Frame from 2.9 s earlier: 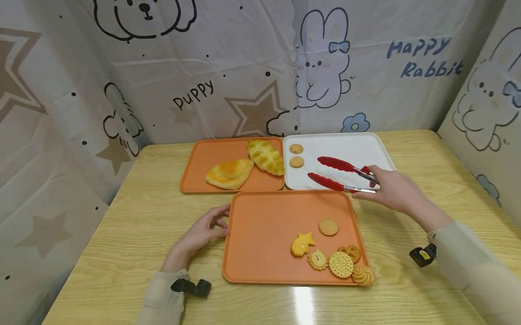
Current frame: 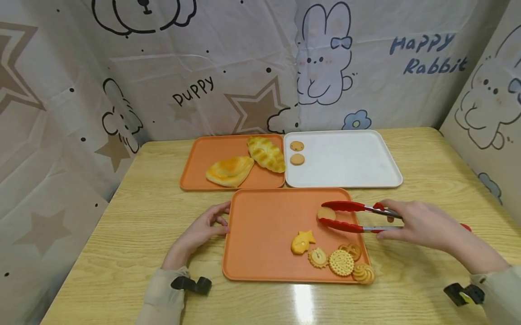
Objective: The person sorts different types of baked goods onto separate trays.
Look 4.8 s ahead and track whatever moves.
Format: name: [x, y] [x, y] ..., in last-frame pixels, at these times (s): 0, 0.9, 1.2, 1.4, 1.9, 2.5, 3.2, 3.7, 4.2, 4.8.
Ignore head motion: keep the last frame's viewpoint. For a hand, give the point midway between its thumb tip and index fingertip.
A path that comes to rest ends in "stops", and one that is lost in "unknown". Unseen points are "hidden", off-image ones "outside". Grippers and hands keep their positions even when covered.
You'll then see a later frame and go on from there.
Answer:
red and steel tongs: [374, 219] [359, 189] [352, 183] [348, 180] [337, 177] [335, 176] [347, 178] [354, 197] [356, 217] [349, 231]
plain round biscuit: [326, 215] [316, 184] [311, 178] [308, 175] [301, 173] stops
right hand: [372, 221] [358, 193] [351, 188] [348, 186] [338, 180] [335, 178] [349, 183] [356, 201] [356, 218] [349, 232]

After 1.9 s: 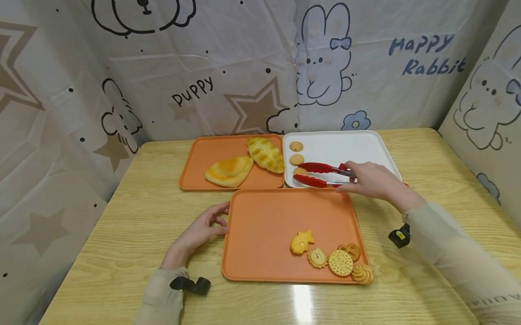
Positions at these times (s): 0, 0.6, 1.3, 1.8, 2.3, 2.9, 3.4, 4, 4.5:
red and steel tongs: [336, 177] [335, 177] [346, 179] [353, 197] [356, 217] [349, 231] [347, 231] [349, 222] [352, 209]
fish-shaped cookie: [301, 242] [301, 242] [301, 242] [301, 242] [301, 242] [301, 242] [302, 238] [305, 225] [307, 211]
right hand: [337, 180] [334, 179] [348, 184] [355, 201] [355, 218] [348, 232] [348, 233] [350, 224] [351, 211]

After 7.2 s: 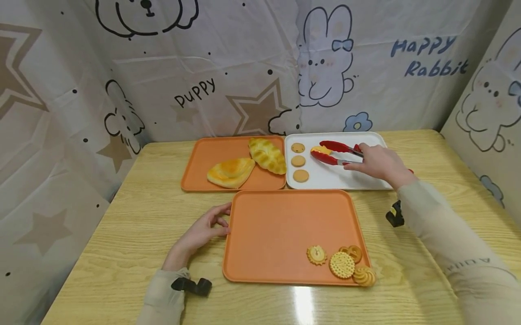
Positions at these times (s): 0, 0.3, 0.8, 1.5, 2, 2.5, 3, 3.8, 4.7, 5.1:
red and steel tongs: [350, 156] [348, 156] [354, 159] [365, 178] [370, 200] [371, 220] [367, 235] [367, 250] [363, 239] [364, 221]
small scalloped cookie: [317, 255] [317, 255] [317, 255] [317, 255] [317, 255] [317, 255] [317, 255] [317, 255] [313, 246] [315, 225]
right hand: [348, 161] [347, 161] [354, 164] [367, 184] [371, 205] [371, 221] [368, 235] [367, 251] [366, 243] [365, 224]

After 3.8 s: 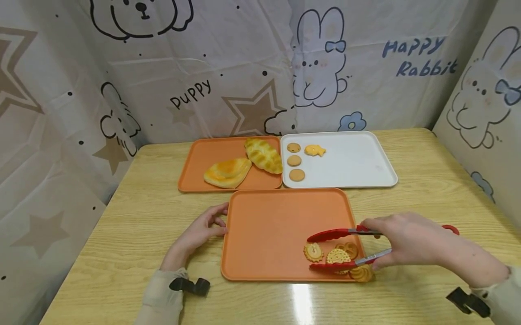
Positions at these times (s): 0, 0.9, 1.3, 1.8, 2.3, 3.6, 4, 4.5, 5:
red and steel tongs: [361, 246] [358, 236] [358, 218] [357, 202] [355, 184] [348, 167] [348, 167] [355, 175] [366, 187]
small scalloped cookie: [313, 252] [309, 243] [311, 223] [310, 205] [313, 182] [314, 164] stops
right hand: [362, 247] [361, 240] [359, 220] [356, 204] [357, 188] [348, 171] [348, 170] [354, 179] [366, 193]

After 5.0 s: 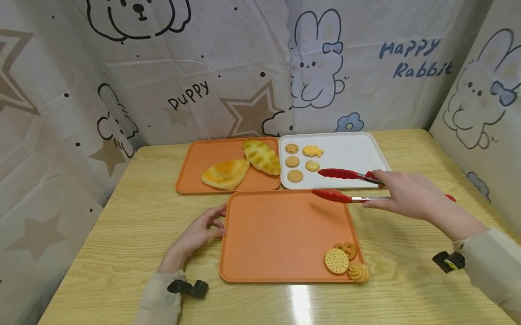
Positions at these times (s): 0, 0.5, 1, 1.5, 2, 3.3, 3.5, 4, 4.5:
red and steel tongs: [364, 188] [373, 206] [383, 228] [389, 254] [386, 257] [378, 221] [377, 214] [374, 196] [374, 180]
round perforated cracker: [336, 261] [336, 261] [336, 261] [336, 261] [336, 260] [329, 221] [329, 213] [330, 195] [334, 177]
right hand: [363, 194] [374, 212] [383, 231] [389, 254] [385, 260] [378, 222] [376, 215] [374, 198] [375, 182]

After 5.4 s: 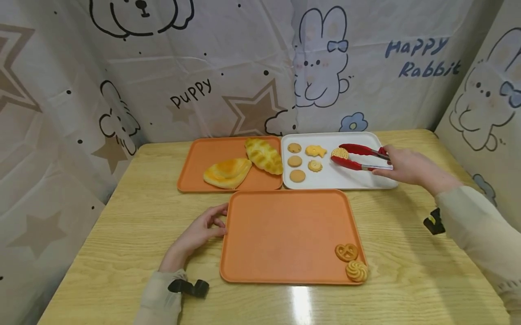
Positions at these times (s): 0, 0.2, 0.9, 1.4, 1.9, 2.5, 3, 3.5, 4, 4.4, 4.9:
red and steel tongs: [371, 160] [370, 157] [367, 156] [373, 159] [383, 174] [392, 196] [396, 217] [403, 239] [400, 246] [394, 245] [385, 233]
pretzel-shaped cookie: [346, 252] [346, 252] [346, 252] [346, 252] [346, 252] [346, 252] [346, 252] [346, 252] [346, 252] [347, 250] [340, 238]
right hand: [371, 164] [371, 160] [368, 159] [374, 161] [384, 177] [394, 198] [400, 217] [402, 238] [400, 245] [393, 245] [383, 235]

